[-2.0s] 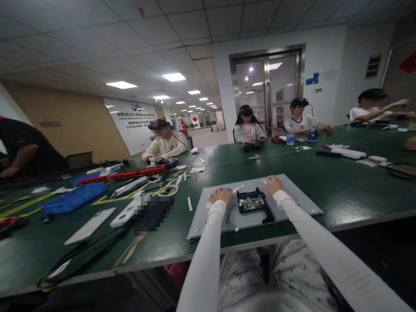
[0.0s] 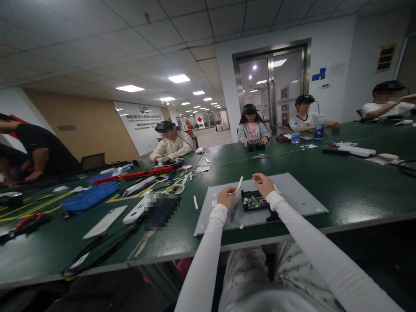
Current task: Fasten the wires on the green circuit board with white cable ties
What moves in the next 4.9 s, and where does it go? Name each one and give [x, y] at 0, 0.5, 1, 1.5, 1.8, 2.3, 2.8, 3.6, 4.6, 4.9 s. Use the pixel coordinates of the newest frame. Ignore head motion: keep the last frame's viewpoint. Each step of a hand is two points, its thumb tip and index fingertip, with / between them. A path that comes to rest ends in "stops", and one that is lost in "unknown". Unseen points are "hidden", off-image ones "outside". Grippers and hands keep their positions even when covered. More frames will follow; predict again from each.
white cable tie: [239, 185] [243, 190] [245, 189] [245, 191] stops
right hand: [256, 184]/[253, 178] [249, 186]/[248, 182] [254, 186]/[255, 184] [255, 187]/[253, 187] [255, 187]/[253, 187] [255, 189]/[252, 187] [253, 191]/[251, 190] [254, 192]/[250, 188] [255, 193]/[251, 191] [255, 193]/[251, 192]

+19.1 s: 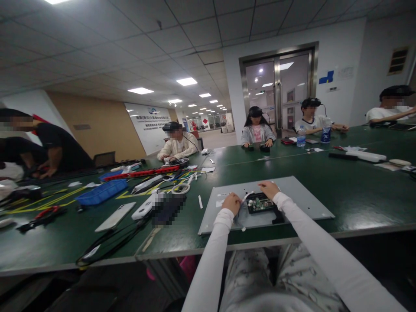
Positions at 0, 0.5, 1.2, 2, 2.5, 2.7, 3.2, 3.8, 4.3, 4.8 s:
white cable tie: [247, 194] [253, 185] stops
white cable tie: [276, 186] [276, 186] [275, 184] [270, 180] [268, 177] [267, 174] [261, 194] [266, 198] stops
grey panel with green circuit board: [259, 204] [261, 203] [260, 201] [258, 196] [258, 194] stops
left hand: [237, 201]/[242, 202] [255, 220]/[247, 195] [256, 227]/[250, 197] [253, 217]/[248, 192] [253, 215]/[245, 188] [251, 213]/[243, 188] [246, 200]/[249, 192] [250, 206]/[256, 203] stops
right hand: [261, 187]/[258, 185] [282, 184]/[281, 181] [280, 190]/[278, 184] [282, 184]/[280, 181] [275, 183]/[274, 179] [275, 182]/[275, 180] [274, 191]/[273, 190] stops

